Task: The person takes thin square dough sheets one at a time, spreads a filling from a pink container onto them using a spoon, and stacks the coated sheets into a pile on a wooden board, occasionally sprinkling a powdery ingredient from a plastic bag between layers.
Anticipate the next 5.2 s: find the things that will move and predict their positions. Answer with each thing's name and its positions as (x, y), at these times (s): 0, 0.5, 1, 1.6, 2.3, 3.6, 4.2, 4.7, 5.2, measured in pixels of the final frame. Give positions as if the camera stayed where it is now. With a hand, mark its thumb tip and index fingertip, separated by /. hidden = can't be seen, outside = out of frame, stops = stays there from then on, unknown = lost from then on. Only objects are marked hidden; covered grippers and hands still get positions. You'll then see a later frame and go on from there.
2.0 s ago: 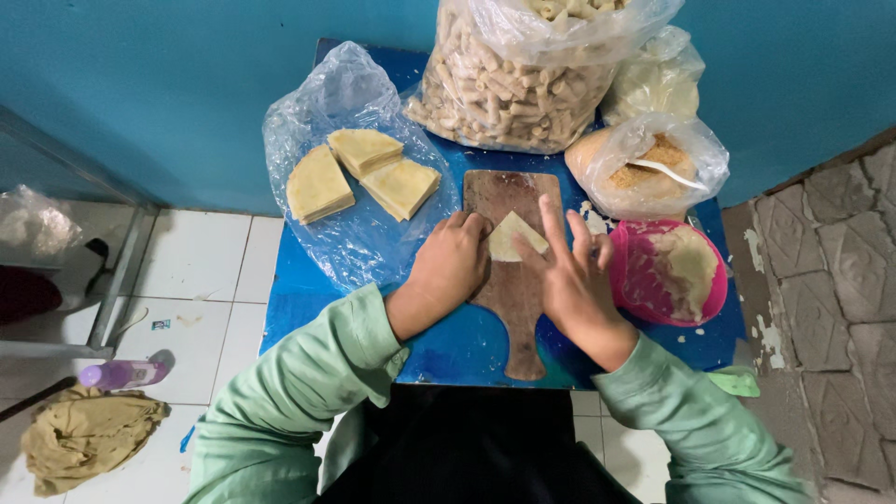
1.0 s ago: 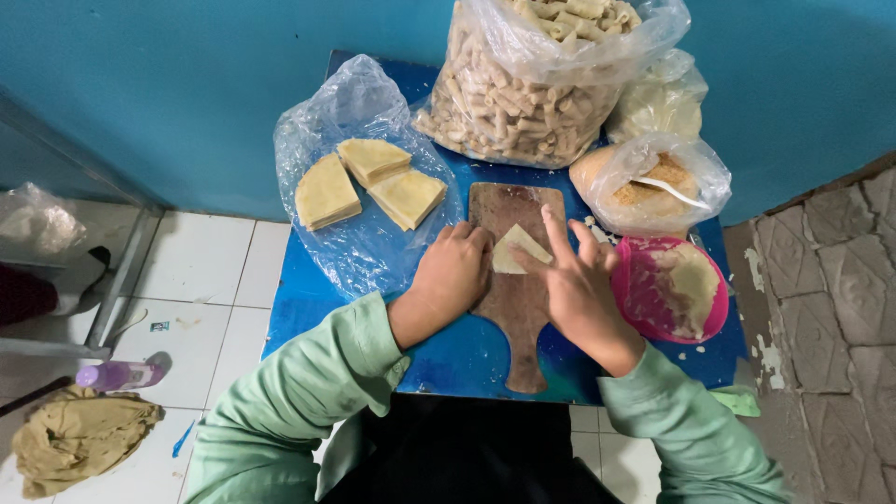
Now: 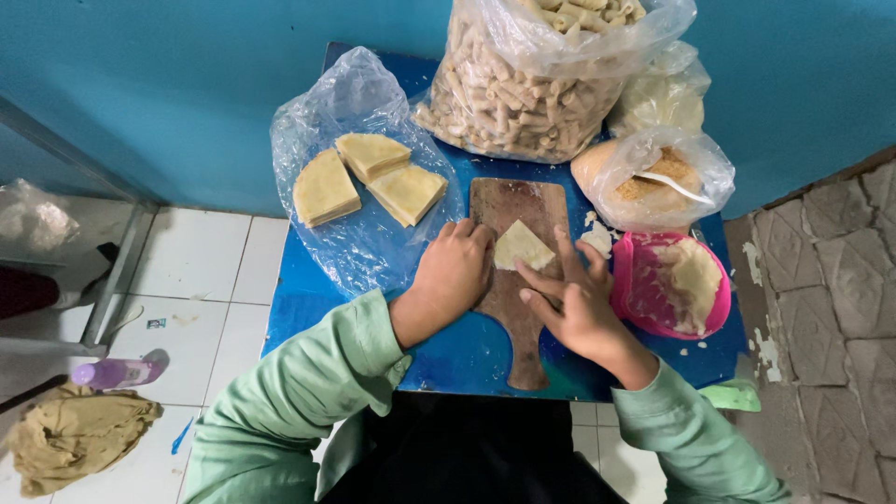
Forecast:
white plastic spoon: (672, 185) (672, 185) (672, 185) (672, 185) (674, 178) (671, 178) (671, 212) (560, 245) (541, 244)
right hand: (527, 298)/(519, 269) (565, 289)/(529, 260) (565, 260)/(540, 245) (567, 279)/(538, 243) (694, 186)/(690, 175) (701, 163)/(682, 163) (718, 214)/(702, 209) (597, 240)/(584, 239) (580, 267)/(563, 253)

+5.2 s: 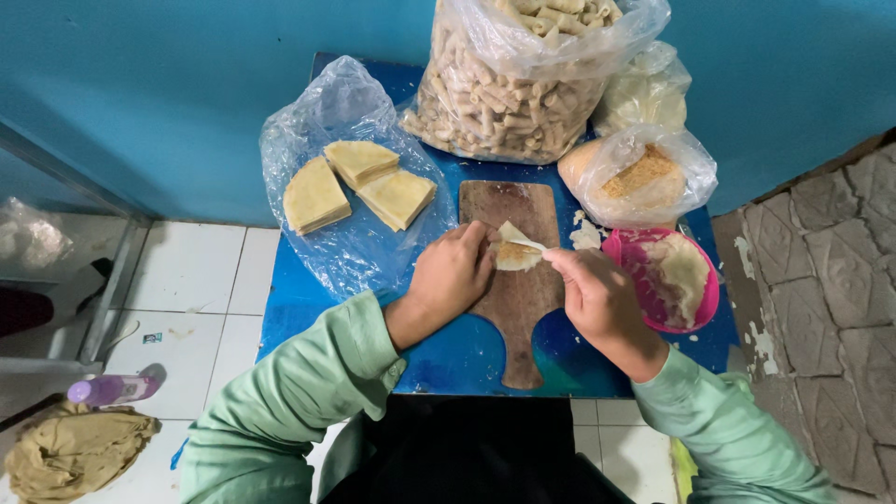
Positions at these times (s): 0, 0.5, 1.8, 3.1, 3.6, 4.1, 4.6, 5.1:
white plastic spoon: (529, 244) (537, 243) (645, 177) stops
left hand: (494, 251)/(489, 240) (493, 250)/(488, 239) (512, 250)/(519, 217) (515, 262)/(516, 247) (514, 254)/(513, 245) (509, 244)/(505, 234) (507, 256)/(506, 241) (501, 252)/(501, 246)
right hand: (567, 265)/(550, 252) (581, 264)/(558, 251) (527, 255)/(534, 239) (528, 262)/(524, 254) (532, 249)/(530, 244) (523, 246)/(533, 240) (526, 251)/(525, 241) (520, 257)/(526, 248)

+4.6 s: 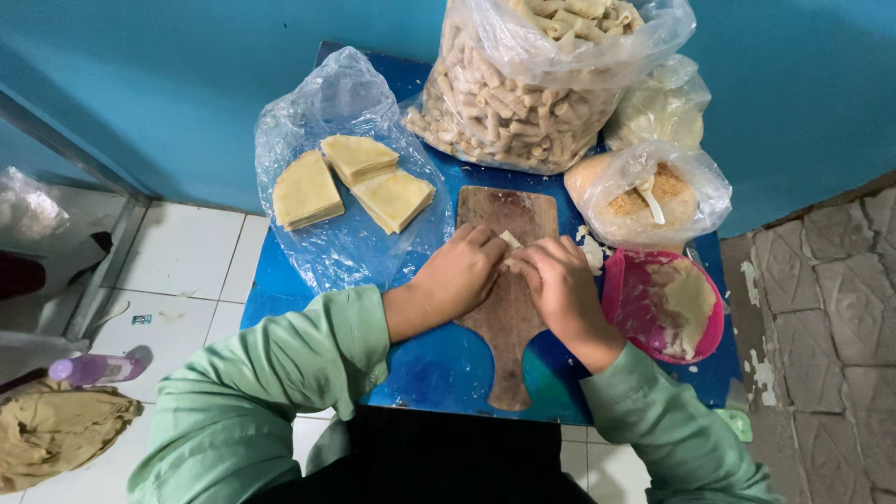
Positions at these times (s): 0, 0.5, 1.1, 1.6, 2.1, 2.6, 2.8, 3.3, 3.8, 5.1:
wedge-shaped dough wrapper: (510, 248) (509, 260) (507, 266) (508, 264) (507, 258) (510, 248) (511, 248) hidden hidden hidden
small stack of dough wrappers: (395, 195) (395, 195) (395, 195) (395, 195) (395, 195) (395, 195) (395, 195) (395, 195) (395, 195) (396, 167)
left hand: (500, 271)/(500, 255) (493, 265)/(494, 259) (498, 275)/(498, 260) (490, 271)/(494, 261) (494, 266)/(499, 251) (495, 259)/(501, 237) (497, 256)/(499, 236) (513, 215)/(525, 182) outside (396, 172)/(389, 154)
right hand: (519, 267)/(519, 257) (513, 272)/(520, 264) (513, 269)/(515, 266) (521, 267)/(518, 265) (521, 265)/(513, 256) (529, 259)/(517, 236) (531, 252)/(528, 231) (522, 265)/(559, 210) (509, 283)/(524, 230) (477, 350)/(459, 292)

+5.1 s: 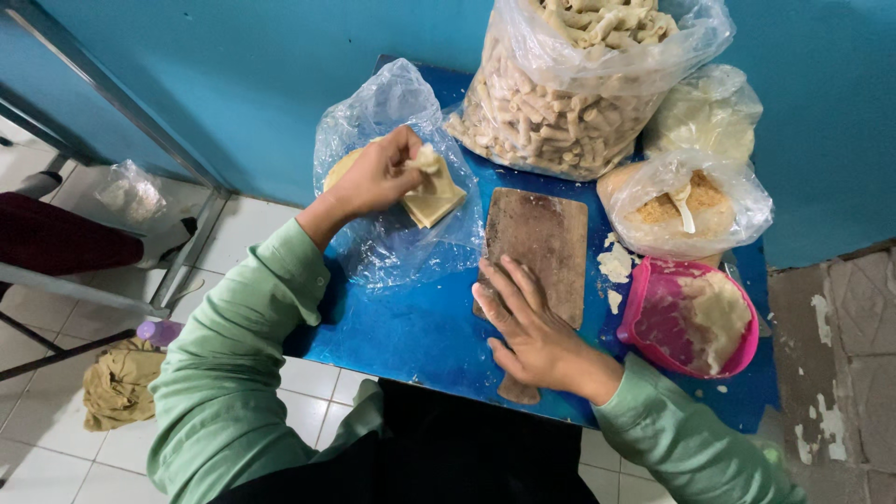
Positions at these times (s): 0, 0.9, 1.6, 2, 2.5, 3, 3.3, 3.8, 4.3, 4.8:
wooden cutting board: (532, 284) (521, 323) stops
small stack of dough wrappers: (426, 165) (505, 235) (507, 238) (473, 209) (485, 219) (506, 240) (507, 238) (504, 241) (500, 246) (475, 221)
thin dough wrapper: hidden hidden (561, 228) (526, 236) (520, 245) hidden hidden hidden hidden hidden
thin dough wrapper: hidden hidden hidden hidden hidden hidden hidden (498, 249) (556, 236) (522, 252)
left hand: (427, 171)/(422, 154) (478, 214)/(516, 211) (489, 250)/(506, 214) (467, 232)/(464, 189) (479, 238)/(480, 197) (500, 261)/(512, 219) (502, 256)/(515, 221) (507, 263)/(510, 221) (482, 249)/(497, 217) (468, 236)/(465, 199)
right hand: (491, 344)/(474, 284) (506, 263)/(518, 239) (592, 225)/(584, 222) (528, 261)/(527, 255) (511, 266)/(519, 251) (516, 262)/(517, 251) (514, 262)/(513, 250) (518, 265)/(516, 253) (579, 238)/(576, 237) (530, 274)/(535, 273)

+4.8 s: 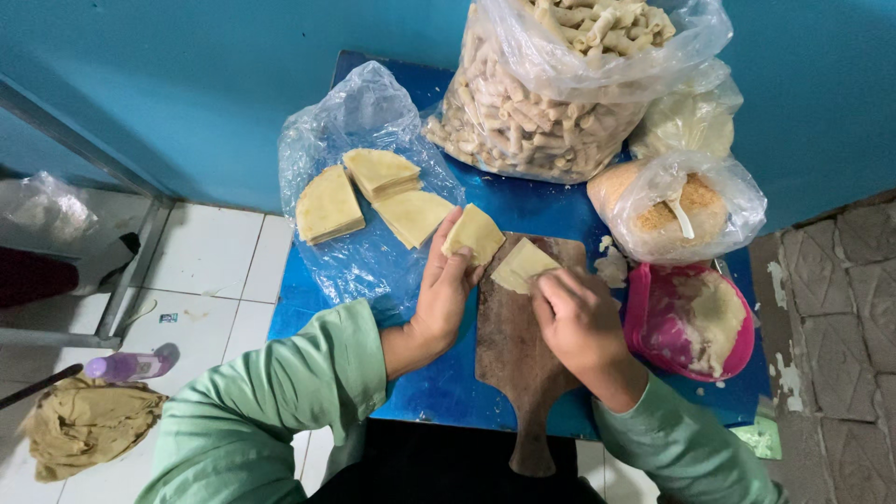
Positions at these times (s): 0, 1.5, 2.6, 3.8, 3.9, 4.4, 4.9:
small stack of dough wrappers: (473, 237) (515, 266) (517, 268) (475, 250) (475, 250) (501, 257) (506, 265)
thin dough wrapper: hidden hidden (520, 271) (525, 275) (525, 275) (533, 281) (542, 286)
thin dough wrapper: hidden hidden hidden hidden hidden (508, 253) (574, 252)
left hand: (465, 252)/(457, 211) (507, 287)/(510, 239) (509, 295)/(512, 239) (448, 238)/(464, 234) (450, 237)/(468, 233) (473, 253)/(488, 242) (492, 265)/(503, 246)
right hand: (535, 288)/(540, 288) (530, 285)/(530, 279) (525, 287)/(532, 272) (535, 293)/(542, 290) (533, 298)/(538, 294) (523, 300)/(538, 281) (591, 254)/(594, 253)

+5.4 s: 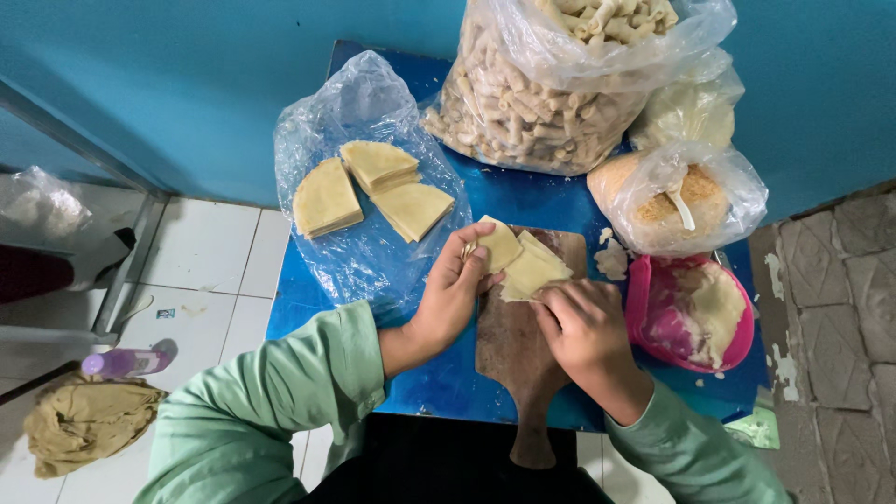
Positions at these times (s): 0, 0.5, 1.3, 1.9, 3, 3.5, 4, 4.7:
small stack of dough wrappers: (496, 246) (504, 253) (500, 262) (504, 258) (524, 271) (502, 255) (502, 265) (535, 341)
thin dough wrapper: (533, 274) (533, 287) (535, 292) hidden hidden hidden hidden hidden
thin dough wrapper: hidden hidden (589, 267) (532, 304) (531, 310) (531, 310) hidden hidden
thin dough wrapper: hidden hidden hidden hidden (534, 285) (586, 292) (532, 319) hidden
left hand: (482, 251)/(493, 230) (488, 253)/(506, 235) (483, 271)/(488, 221) (486, 279)/(492, 216) (513, 308)/(516, 229) (479, 271)/(491, 226) (495, 264)/(497, 223) (524, 348)/(534, 271)
right hand: (534, 303)/(537, 299) (524, 323)/(537, 297) (608, 266)/(603, 262) (522, 333)/(528, 322) (548, 300)/(546, 292) (585, 311)/(592, 306) (520, 347)/(530, 339) (551, 335)/(566, 304)

